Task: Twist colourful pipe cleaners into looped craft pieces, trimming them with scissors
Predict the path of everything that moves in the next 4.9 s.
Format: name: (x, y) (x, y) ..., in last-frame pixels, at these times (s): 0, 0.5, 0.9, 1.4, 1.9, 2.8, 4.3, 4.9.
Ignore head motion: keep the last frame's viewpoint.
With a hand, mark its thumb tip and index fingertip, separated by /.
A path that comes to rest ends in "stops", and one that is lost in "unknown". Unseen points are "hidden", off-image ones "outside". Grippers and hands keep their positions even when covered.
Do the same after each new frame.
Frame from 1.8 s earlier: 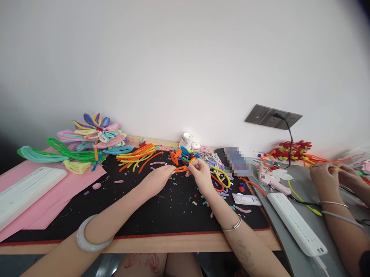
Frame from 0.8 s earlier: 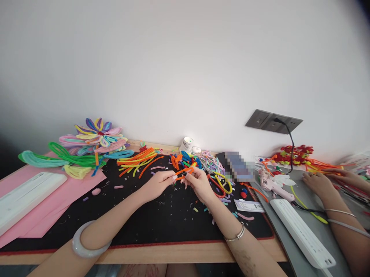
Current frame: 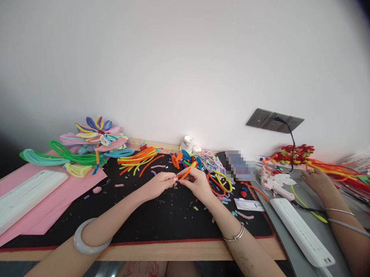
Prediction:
left hand: (179, 178)/(175, 187) (177, 176)/(178, 183) (177, 174)/(175, 182) (179, 176)/(177, 184) (178, 178)/(178, 182) (177, 176)/(176, 185) (178, 177)/(177, 182) (179, 175)/(179, 176)
right hand: (179, 181)/(179, 176) (183, 174)/(186, 178) (183, 177)/(183, 172) (183, 175)/(185, 177) (183, 173)/(185, 177) (181, 179)/(178, 172) (185, 174)/(187, 178) (184, 175)/(185, 180)

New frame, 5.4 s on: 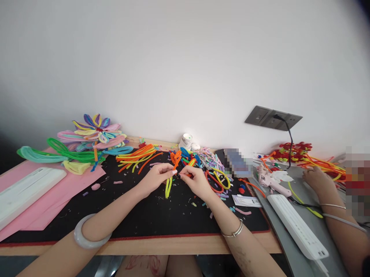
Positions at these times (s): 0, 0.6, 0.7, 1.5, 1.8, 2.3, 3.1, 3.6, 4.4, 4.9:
left hand: (178, 171)/(175, 174) (177, 172)/(175, 174) (178, 172)/(176, 175) (175, 165)/(168, 172) (173, 164)/(173, 166) (173, 169)/(175, 166) (179, 177)/(177, 180) (174, 169)/(170, 174) (179, 172)/(174, 175) (178, 172)/(174, 176)
right hand: (181, 175)/(181, 179) (173, 180)/(174, 182) (172, 180)/(173, 185) (181, 171)/(182, 181) (180, 171)/(182, 170) (183, 172)/(182, 165) (184, 174)/(185, 174) (184, 170)/(184, 175) (181, 173)/(183, 173) (181, 171)/(183, 173)

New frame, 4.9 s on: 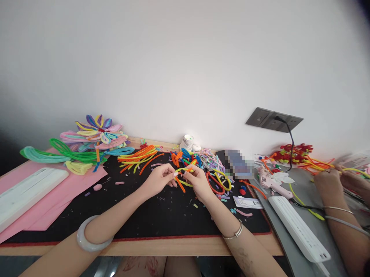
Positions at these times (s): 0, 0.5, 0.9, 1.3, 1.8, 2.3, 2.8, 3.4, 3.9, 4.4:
orange and yellow pipe cleaner bunch: (182, 173) (181, 172) (181, 172) (181, 171) (177, 165) (182, 167) (182, 169) (181, 164) stops
left hand: (180, 173)/(175, 177) (178, 170)/(175, 174) (178, 171)/(174, 175) (178, 170)/(173, 174) (172, 164)/(168, 169) (177, 170)/(174, 172) (177, 170)/(173, 174) (173, 165)/(169, 168) (175, 168)/(171, 172) (174, 167)/(171, 171)
right hand: (183, 172)/(184, 174) (187, 171)/(186, 169) (184, 171)/(182, 171) (186, 170)/(186, 173) (188, 169)/(189, 169) (184, 173)/(182, 177) (188, 166)/(188, 173) (182, 173)/(180, 171) (187, 168)/(185, 172) (185, 172)/(184, 167)

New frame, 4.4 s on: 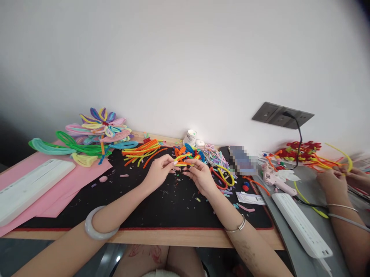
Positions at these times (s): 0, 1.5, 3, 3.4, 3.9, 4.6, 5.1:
orange and yellow pipe cleaner bunch: (183, 160) (185, 166) (184, 165) (185, 165) (185, 166) (180, 175) (180, 174)
left hand: (178, 162)/(175, 165) (184, 168)/(180, 176) (179, 165)/(182, 163) (180, 166)/(182, 164) (181, 166)/(183, 162) (186, 176)/(182, 183) (182, 173)/(178, 182)
right hand: (189, 167)/(187, 162) (186, 167)/(187, 170) (192, 163)/(193, 167) (193, 162)/(195, 167) (195, 162)/(196, 166) (186, 170)/(185, 171) (185, 167)/(187, 182)

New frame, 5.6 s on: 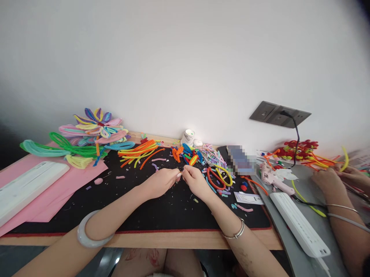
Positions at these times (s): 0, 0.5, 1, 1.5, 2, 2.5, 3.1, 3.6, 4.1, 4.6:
orange and yellow pipe cleaner bunch: (178, 175) (179, 175) (179, 175) (179, 175) (176, 179) (173, 183) (173, 173) (172, 167) (171, 163) (164, 155)
scissors with red and yellow handles: (217, 172) (217, 172) (217, 172) (217, 172) (217, 172) (217, 172) (214, 171) (219, 161) (201, 168) (192, 170)
left hand: (179, 175)/(176, 183) (181, 174)/(175, 184) (178, 174)/(176, 181) (181, 174)/(175, 185) (178, 177)/(174, 185) (183, 177)/(179, 188) (177, 163)/(181, 171) (177, 164)/(178, 169) (174, 160)/(174, 164) (167, 154)/(168, 158)
right hand: (183, 169)/(187, 179) (184, 168)/(187, 179) (184, 168)/(188, 176) (185, 168)/(186, 178) (183, 172)/(188, 179) (185, 172)/(187, 181) (222, 181)/(220, 174) (225, 172)/(227, 168) (202, 173)/(202, 169) (195, 178)/(197, 172)

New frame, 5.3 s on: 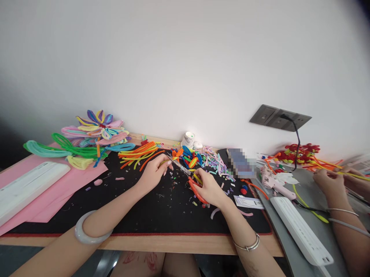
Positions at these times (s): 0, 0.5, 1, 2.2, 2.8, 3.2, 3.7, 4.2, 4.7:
orange and yellow pipe cleaner bunch: (167, 162) (167, 162) (169, 163) (171, 170) (170, 167) (172, 167) (182, 176) stops
scissors with red and yellow handles: (190, 176) (190, 176) (189, 179) (192, 182) (202, 168) (214, 171) (219, 174) stops
left hand: (170, 161)/(171, 166) (171, 162)/(171, 167) (173, 163)/(173, 167) (176, 166)/(175, 170) (175, 164)/(175, 167) (175, 168)/(178, 165) (183, 177)/(183, 176) (180, 177)/(175, 182) (181, 177)/(175, 183)
right hand: (192, 182)/(195, 181) (193, 182)/(196, 180) (191, 184)/(196, 186) (191, 189)/(198, 189) (201, 174)/(207, 176) (218, 171)/(220, 171) (190, 177)/(190, 186) stops

